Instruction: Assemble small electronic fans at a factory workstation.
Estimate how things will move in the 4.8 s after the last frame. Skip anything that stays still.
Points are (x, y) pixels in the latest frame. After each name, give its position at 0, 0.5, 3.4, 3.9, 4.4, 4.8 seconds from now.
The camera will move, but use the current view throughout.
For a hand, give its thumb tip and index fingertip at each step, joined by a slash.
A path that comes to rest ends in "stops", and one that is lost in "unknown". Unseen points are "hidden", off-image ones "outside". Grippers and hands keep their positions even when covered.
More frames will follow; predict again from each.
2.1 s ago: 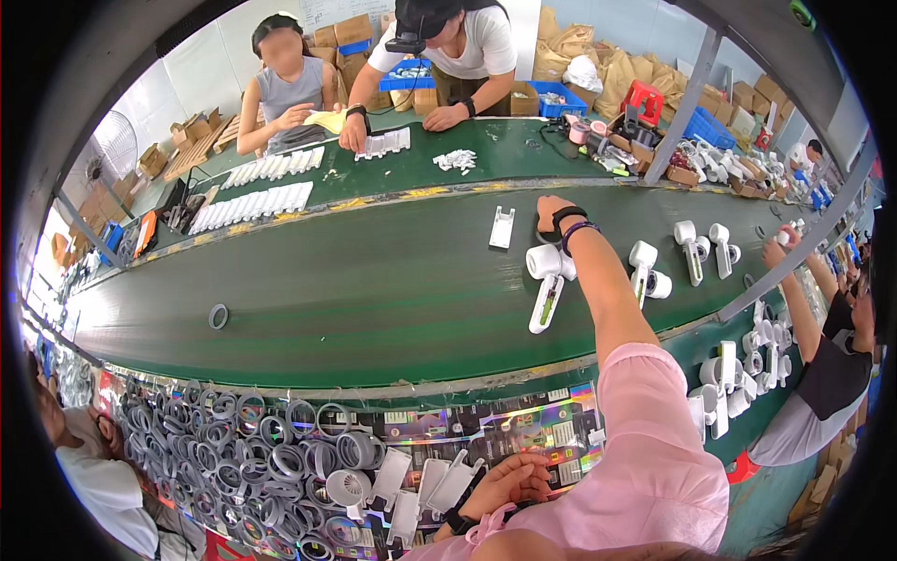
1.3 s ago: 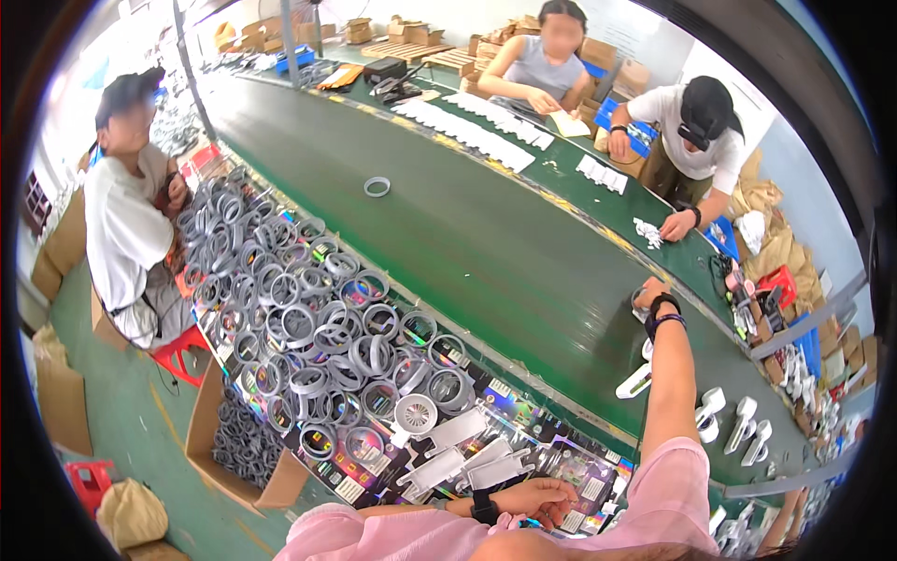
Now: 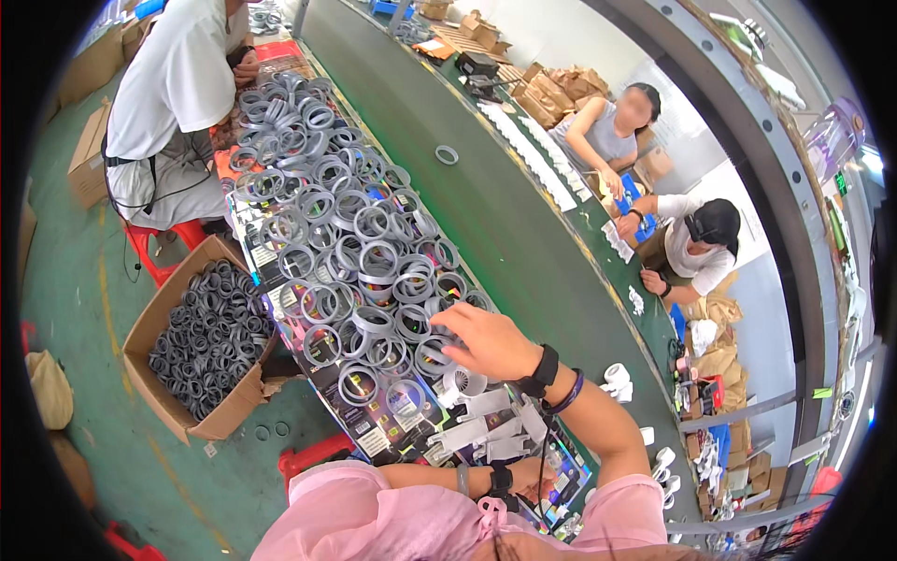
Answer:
right hand: (450, 352)/(440, 329) (531, 445)/(530, 419) (534, 477)/(520, 488) (535, 480)/(523, 490) stops

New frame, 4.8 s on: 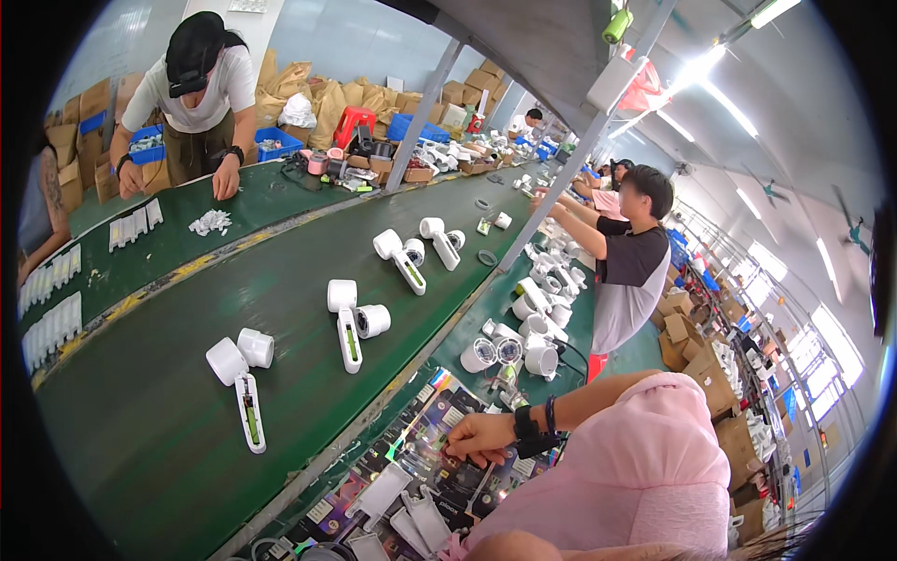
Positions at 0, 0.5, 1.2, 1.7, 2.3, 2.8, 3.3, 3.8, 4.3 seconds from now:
white handheld fan: (241, 377) (241, 377) (241, 377) (241, 377) (180, 410) (277, 452) (442, 486) (462, 466) (460, 469)
right hand: (452, 450)/(466, 459) (458, 431)/(475, 437) (446, 442)/(462, 448) (442, 451)/(451, 458) (455, 466)/(458, 472) (461, 457)/(448, 465) (471, 444)/(434, 434) (512, 423)/(478, 422) (492, 429)/(463, 434)

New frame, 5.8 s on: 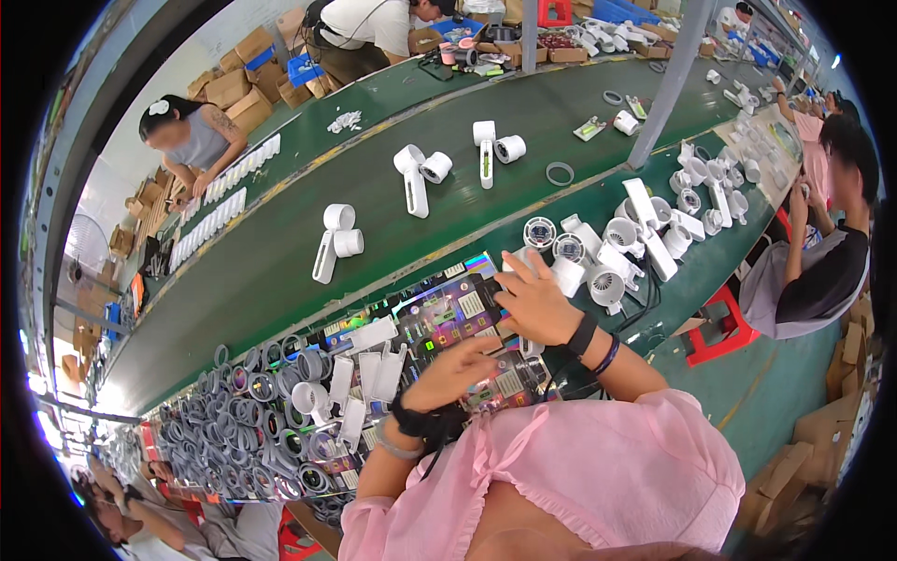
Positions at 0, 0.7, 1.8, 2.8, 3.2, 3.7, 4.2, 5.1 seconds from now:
white handheld fan: (530, 288) (579, 265) (573, 274) stops
white handheld fan: (334, 238) (326, 240) (419, 299) (416, 334) (413, 336) (418, 334) (429, 349) (424, 344)
left hand: (488, 370)/(495, 342) (324, 265)/(308, 256) (407, 337)/(440, 319) (425, 364)/(460, 373) (425, 367)/(459, 371) (426, 365)/(463, 367) (452, 355)/(434, 331) (458, 363)/(416, 328)
right hand: (503, 320)/(496, 302) (562, 292)/(557, 285) (449, 320)/(438, 267) (449, 339)/(433, 279) (447, 342)/(432, 283) (450, 336)/(435, 285) (450, 357)/(437, 292) (453, 306)/(441, 292)

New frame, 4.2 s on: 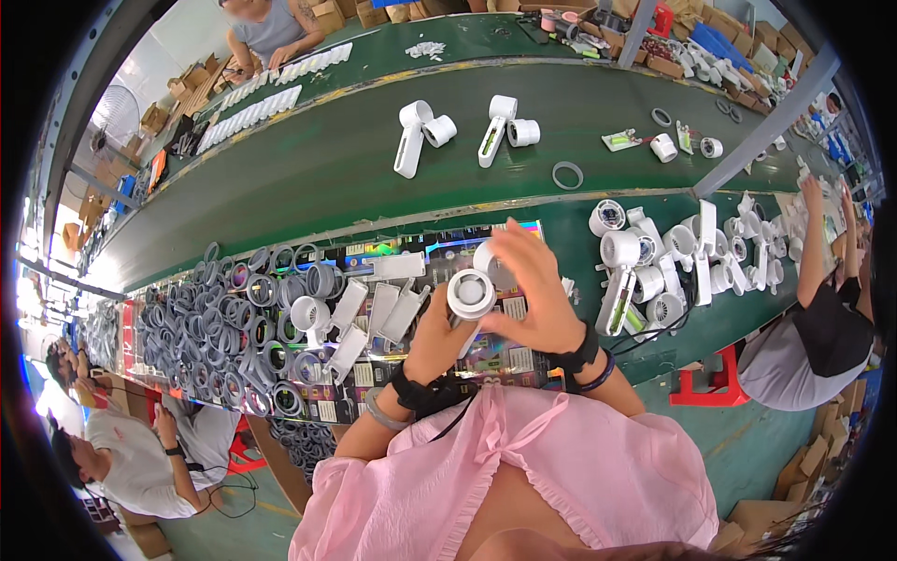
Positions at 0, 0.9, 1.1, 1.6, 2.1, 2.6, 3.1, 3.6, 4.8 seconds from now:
white handheld fan: (471, 302) (454, 298) (460, 299) (485, 312) (492, 300) (304, 185) (280, 170) (254, 203) (254, 203)
white handheld fan: (415, 133) (415, 133) (415, 133) (415, 133) (415, 133) (415, 133) (415, 133) (395, 142) (463, 279)
left hand: (478, 314)/(467, 283) (481, 324)/(449, 275) (488, 329)/(456, 275) (496, 347)/(474, 292) (493, 343)/(474, 299) (287, 192)/(300, 196) (307, 169)/(295, 163) (384, 170)/(376, 157) (466, 310)/(466, 288)
right hand: (484, 316)/(495, 244) (504, 264)/(492, 245) (506, 253)/(498, 243) (514, 248)/(493, 274) (515, 237)/(501, 263) (521, 243)/(506, 257) (517, 249)/(507, 262) (513, 252)/(502, 263) (498, 267)/(501, 236)

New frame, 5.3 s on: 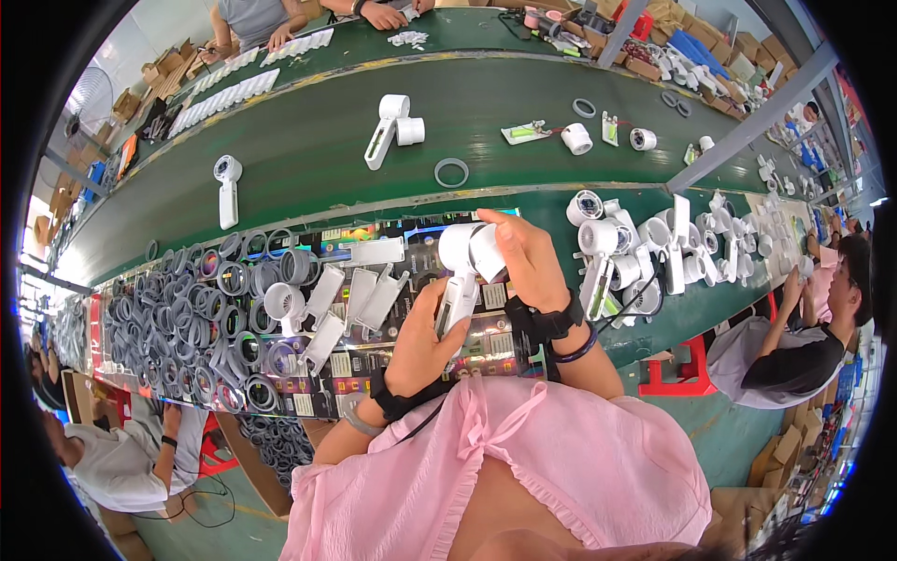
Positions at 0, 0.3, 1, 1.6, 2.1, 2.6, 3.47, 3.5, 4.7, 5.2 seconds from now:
white handheld fan: (462, 273) (474, 282) (482, 315) (485, 305) (482, 303) (486, 301) (486, 288) (484, 290) (392, 246) (229, 180)
left hand: (463, 324)/(452, 284) (470, 335)/(460, 291) (474, 362)/(472, 325) (473, 346)/(468, 317) (478, 346)/(475, 312) (488, 338)/(483, 306) (474, 334)/(454, 285) (475, 335)/(456, 287) (377, 283)/(393, 271) (243, 198)/(226, 192)
right hand: (501, 231)/(489, 216) (500, 232)/(474, 225) (482, 280)/(455, 280) (496, 256)/(483, 267) (493, 261)/(480, 268) (502, 258)/(487, 251) (512, 285)/(515, 226) (510, 286)/(514, 227) (497, 236)/(489, 218) (482, 250)/(476, 248)

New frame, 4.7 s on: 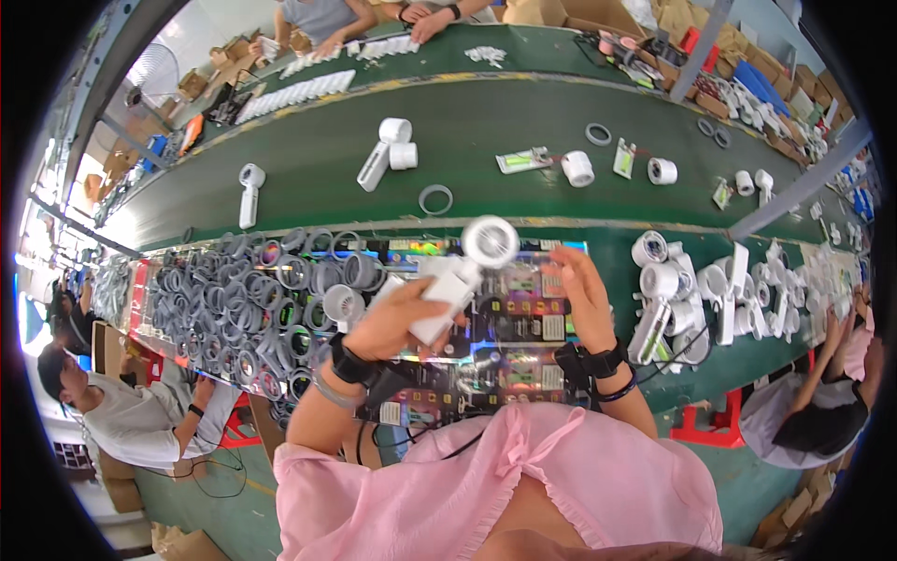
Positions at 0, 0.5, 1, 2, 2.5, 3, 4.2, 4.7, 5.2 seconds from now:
white handheld fan: (467, 271) (297, 173) (276, 182) stops
white handheld fan: (387, 150) (387, 150) (373, 142) (268, 330) (261, 341) (417, 310) (576, 302) (599, 295) (599, 295)
gray plastic ring: (436, 199) (436, 199) (436, 199) (382, 209) hidden hidden hidden hidden hidden
left hand: (444, 303)/(460, 292) (309, 193)/(292, 184) (366, 172)/(355, 164) (286, 345)/(318, 314) (273, 359)/(301, 327) (403, 343)/(379, 307) (571, 338)/(546, 325) (467, 199)/(454, 202) (418, 164)/(418, 138)
right hand: (566, 270)/(559, 250) (546, 279)/(540, 276) (550, 274)/(543, 273) (412, 215)/(413, 206) (311, 264)/(308, 252) (464, 256)/(431, 246) (611, 312)/(612, 290) (763, 507)/(711, 523) (754, 501)/(732, 492)

